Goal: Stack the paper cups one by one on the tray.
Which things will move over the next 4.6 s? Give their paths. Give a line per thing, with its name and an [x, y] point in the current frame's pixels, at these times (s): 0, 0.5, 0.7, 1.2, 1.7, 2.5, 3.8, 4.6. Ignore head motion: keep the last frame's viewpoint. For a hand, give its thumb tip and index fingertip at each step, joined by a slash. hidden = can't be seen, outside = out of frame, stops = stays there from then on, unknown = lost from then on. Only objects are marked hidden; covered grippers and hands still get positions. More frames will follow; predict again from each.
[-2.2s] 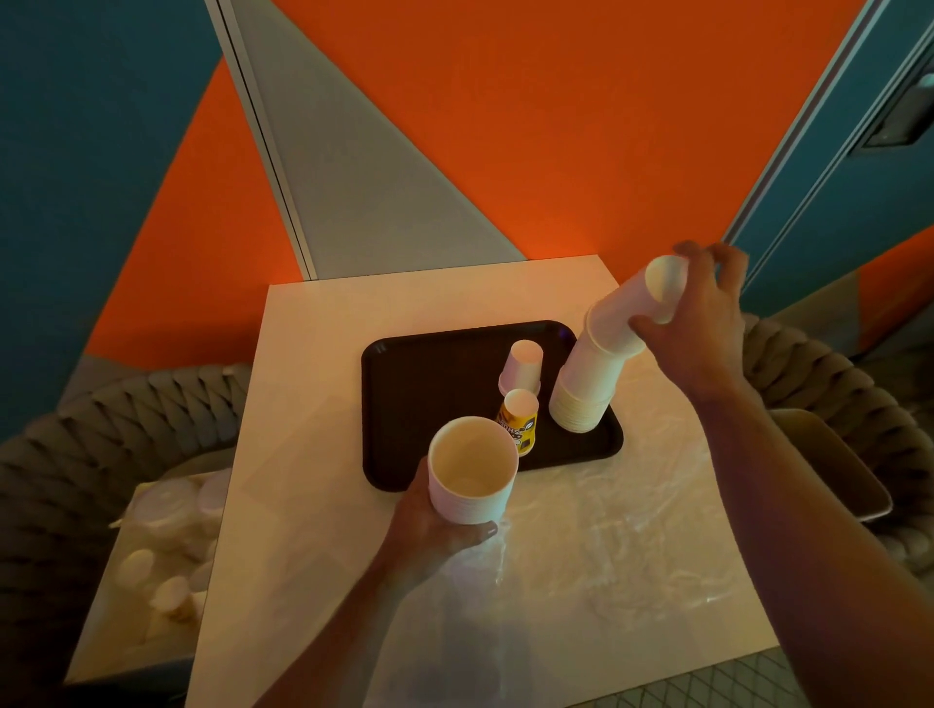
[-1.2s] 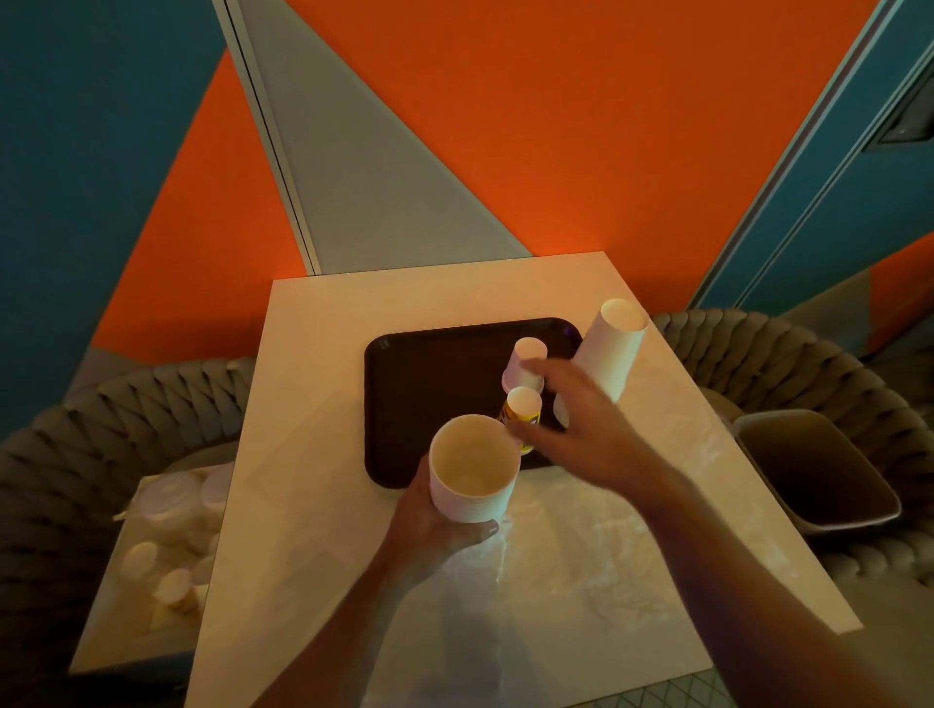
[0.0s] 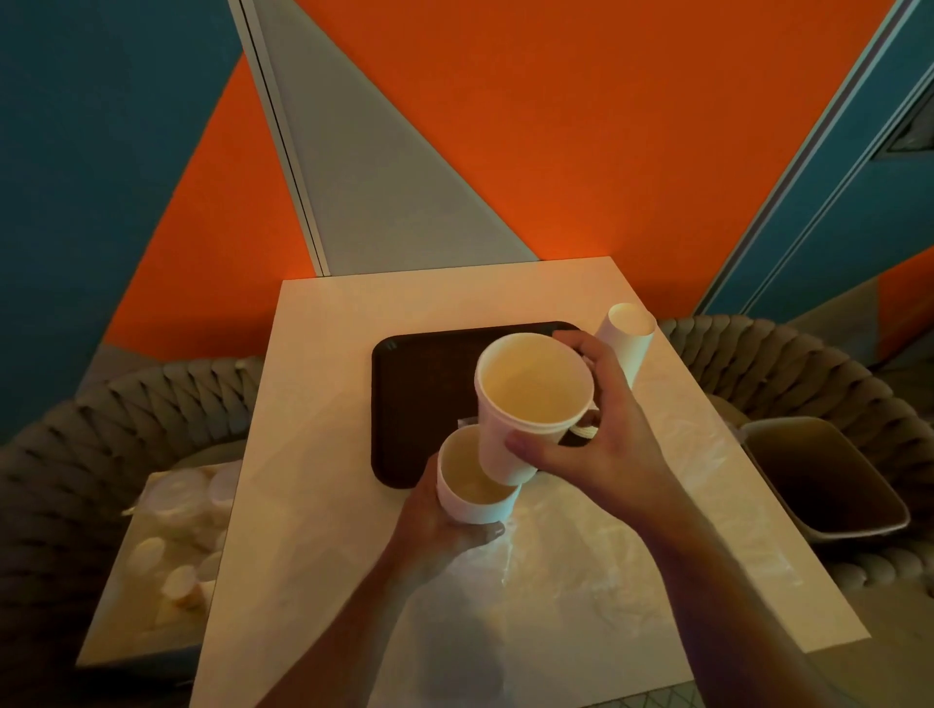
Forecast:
white paper cup: [528, 401] [491, 396] [522, 375] [666, 334] [663, 305] [633, 341] stops
white paper cup: hidden hidden hidden hidden hidden hidden [520, 415] [565, 386]
right hand: [502, 445]/[551, 336] [474, 463]/[522, 387] [540, 413]/[547, 365] [687, 326]/[727, 297] [661, 302]/[714, 254] [535, 409]/[552, 352] [479, 450]/[525, 348] [556, 405]/[572, 364]

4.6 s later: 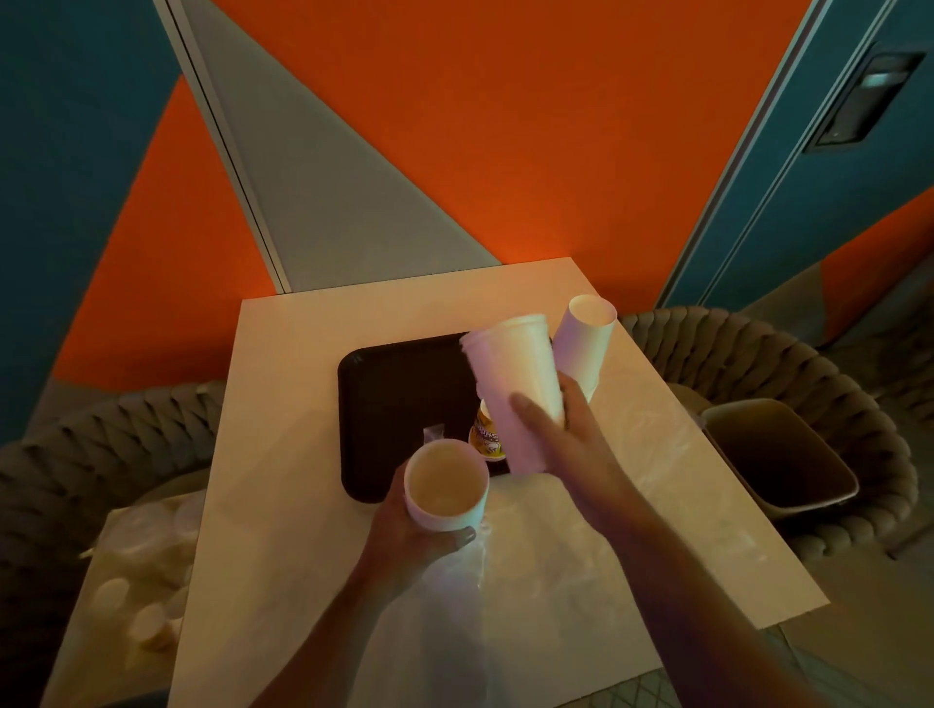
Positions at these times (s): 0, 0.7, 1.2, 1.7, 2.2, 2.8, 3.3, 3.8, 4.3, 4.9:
white paper cup: [517, 388] [610, 330] [621, 300] [578, 332] stops
white paper cup: hidden hidden hidden hidden [447, 481] [442, 468] [482, 417] [502, 429] [548, 383] [615, 325]
stack of white paper cups: [447, 486] [446, 486] [446, 486] [447, 486] [446, 492] [436, 513] [439, 495] [437, 494] [448, 491] [447, 492]
right hand: [512, 407]/[529, 365] [602, 327]/[664, 282] [610, 279]/[656, 262] [575, 341]/[604, 299] [425, 527]/[439, 426] [427, 516]/[435, 419] [463, 444]/[502, 355] [461, 502]/[478, 424] [526, 409]/[560, 385] [626, 332]/[650, 305]

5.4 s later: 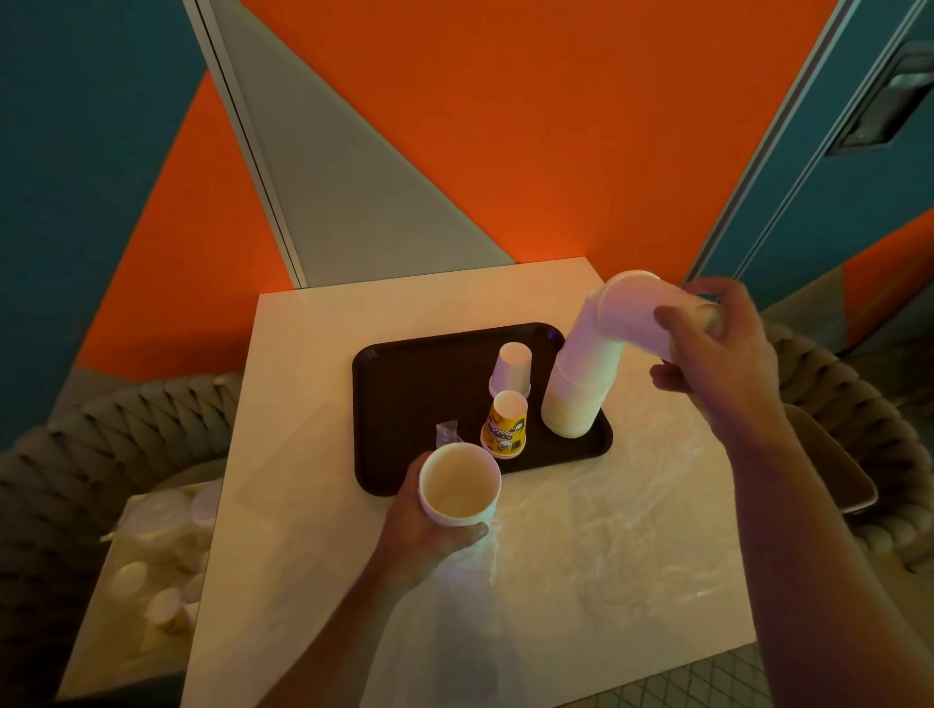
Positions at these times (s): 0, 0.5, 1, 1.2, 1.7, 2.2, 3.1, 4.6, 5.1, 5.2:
white paper cup: [654, 314] [634, 278] [596, 323] [593, 331] [592, 342] stops
white paper cup: hidden hidden hidden hidden hidden [454, 483] [468, 441] [634, 276] [623, 287] [620, 284]
stack of white paper cups: [460, 486] [460, 485] [460, 485] [460, 485] [458, 487] [451, 492] [445, 506] [459, 490] stops
right hand: [661, 306]/[692, 280] [625, 264]/[689, 213] [585, 328]/[617, 292] [581, 333]/[619, 294] [470, 471]/[487, 398] [431, 522]/[445, 420] [468, 515]/[510, 393] [631, 294]/[699, 219] [616, 281]/[648, 238] [620, 274]/[648, 231]

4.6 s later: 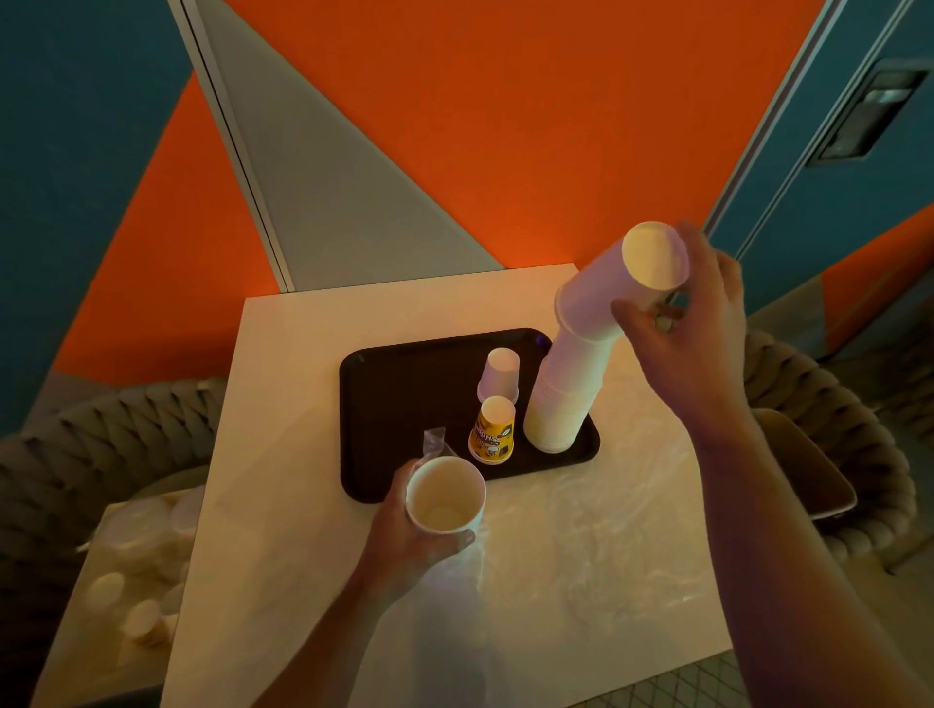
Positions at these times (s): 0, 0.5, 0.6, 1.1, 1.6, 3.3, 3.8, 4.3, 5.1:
white paper cup: [619, 283] [608, 294] [605, 291] [586, 328] stops
white paper cup: hidden hidden hidden hidden [442, 495] [426, 482] [470, 455] [454, 447] [550, 330]
white paper cup: hidden hidden hidden hidden hidden hidden [432, 512] [433, 512] [448, 501]
right hand: [616, 301]/[682, 228] [601, 288]/[632, 245] [606, 281]/[632, 239] [587, 330]/[617, 287] [424, 547]/[441, 452] [400, 538]/[432, 431] [445, 506]/[468, 417] [441, 519]/[469, 420] [564, 349]/[602, 311]

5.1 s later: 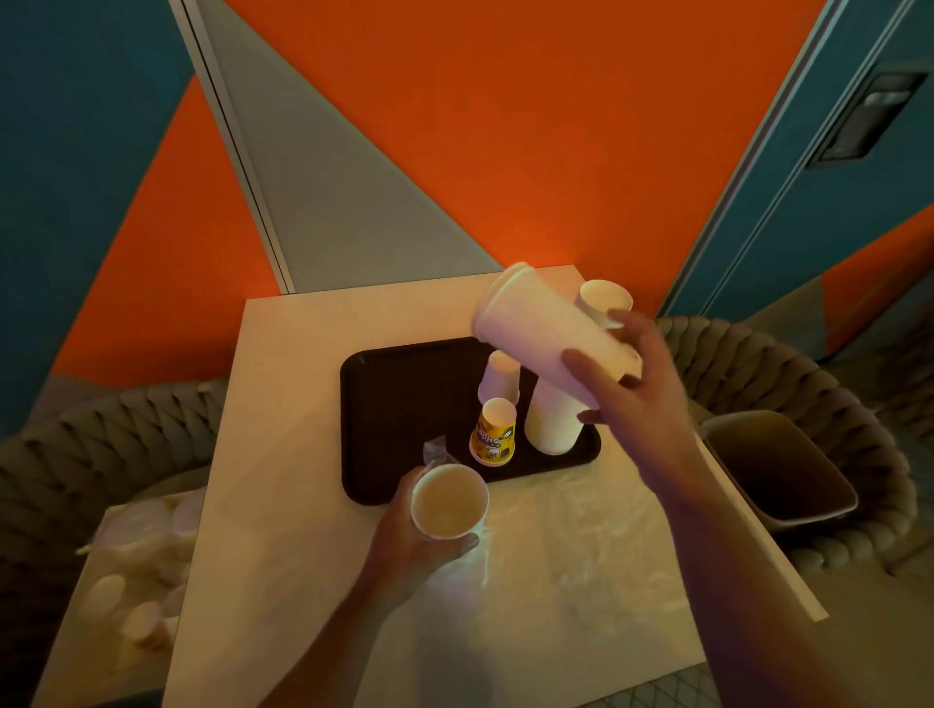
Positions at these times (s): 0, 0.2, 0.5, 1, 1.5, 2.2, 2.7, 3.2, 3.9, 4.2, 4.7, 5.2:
white paper cup: [552, 333] [597, 302] [647, 300] [606, 293] [586, 321] stops
white paper cup: [450, 504] [449, 504] [449, 503] [450, 502] [449, 502] [447, 504] [450, 502] [450, 466] [483, 411] [502, 387] [572, 309] [639, 257]
clear plastic wrapper: [461, 565] [461, 565] [462, 564] [461, 565] [461, 565] [460, 571] [460, 569] [462, 558] [447, 514] stops
left hand: [482, 545]/[443, 469] [481, 546]/[443, 469] [481, 544]/[441, 468] [479, 544]/[442, 471] [480, 545]/[442, 469] [478, 556]/[444, 478] [486, 548]/[445, 473] [485, 518]/[447, 453] [471, 517]/[440, 467] [455, 518]/[434, 476] stops
right hand: [567, 353]/[605, 315] [636, 298]/[643, 270] [648, 306]/[721, 240] [607, 271]/[643, 239] [586, 315]/[606, 267] [465, 556]/[444, 465] [456, 547]/[447, 463] [439, 521]/[451, 436] [470, 451]/[499, 400] [531, 403]/[522, 376] [573, 335]/[645, 272] [638, 274]/[698, 199]

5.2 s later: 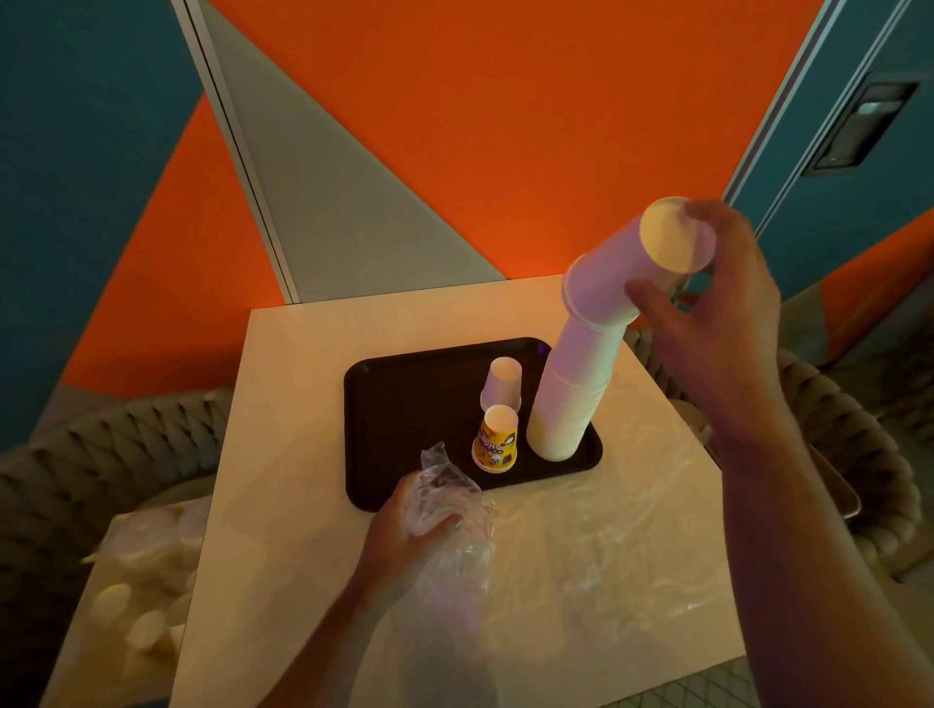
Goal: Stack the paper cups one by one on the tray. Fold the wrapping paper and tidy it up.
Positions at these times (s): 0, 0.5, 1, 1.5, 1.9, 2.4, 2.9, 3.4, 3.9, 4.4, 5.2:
white paper cup: [635, 266] [601, 296] [596, 321] stops
clear plastic wrapper: [452, 520] [451, 517] [444, 492] [433, 450] [441, 432] [441, 424] [447, 409] [466, 431] [484, 431] [500, 407] [506, 417]
left hand: [460, 522]/[438, 479] [458, 517]/[439, 475] [446, 483]/[422, 448] [391, 434]/[397, 418] [376, 427]/[376, 402] [321, 414]/[313, 374] [300, 392]/[315, 388] [312, 389]/[325, 360] [330, 382]/[341, 366] [302, 345]/[313, 329] [336, 404]/[339, 395]
right hand: [634, 282]/[691, 209] [629, 297]/[617, 252] [624, 320]/[636, 270] [505, 491]/[507, 464] [548, 448]/[554, 439] [661, 407]/[627, 428] [649, 455]/[644, 424] [685, 452]/[665, 415] [698, 433]/[687, 385] [713, 398]/[695, 382] [708, 437]/[693, 370]

